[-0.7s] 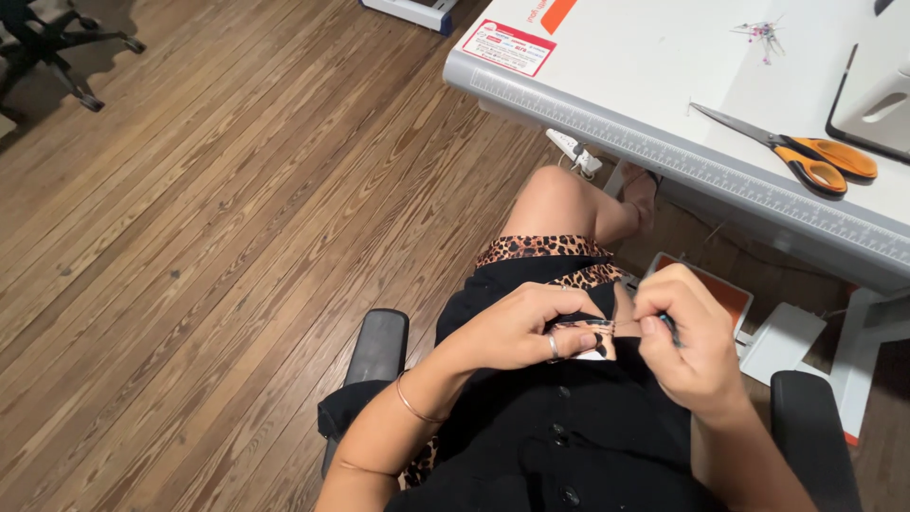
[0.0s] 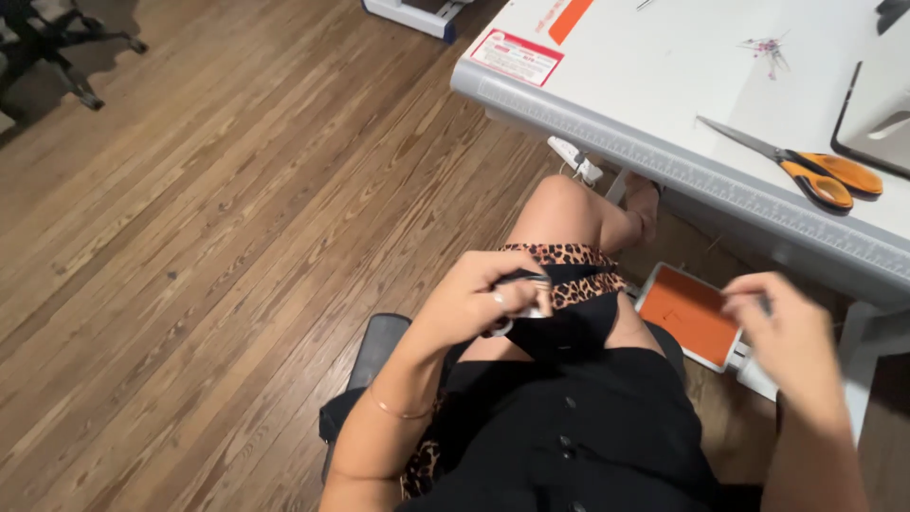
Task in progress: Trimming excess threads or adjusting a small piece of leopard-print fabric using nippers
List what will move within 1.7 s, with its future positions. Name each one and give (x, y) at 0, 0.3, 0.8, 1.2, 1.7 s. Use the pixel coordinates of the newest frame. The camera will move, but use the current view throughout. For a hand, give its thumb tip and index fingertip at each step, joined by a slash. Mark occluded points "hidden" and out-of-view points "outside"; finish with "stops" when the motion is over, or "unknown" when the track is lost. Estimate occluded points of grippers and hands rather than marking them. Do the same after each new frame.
black garment with leopard-print trim: (535, 299) (584, 320) (601, 334) (592, 346) (591, 335)
small thread nippers with blue handle: (756, 303) (678, 299) (670, 343) (659, 321) (656, 347)
left hand: (543, 290)/(556, 293) (561, 310)/(569, 308) (572, 311)/(574, 318) (600, 354)/(603, 351) (591, 337)/(599, 336)
right hand: (744, 293)/(737, 282) (657, 299)/(622, 262) (619, 355)/(631, 375) (614, 330)/(613, 334) (617, 317)/(610, 309)

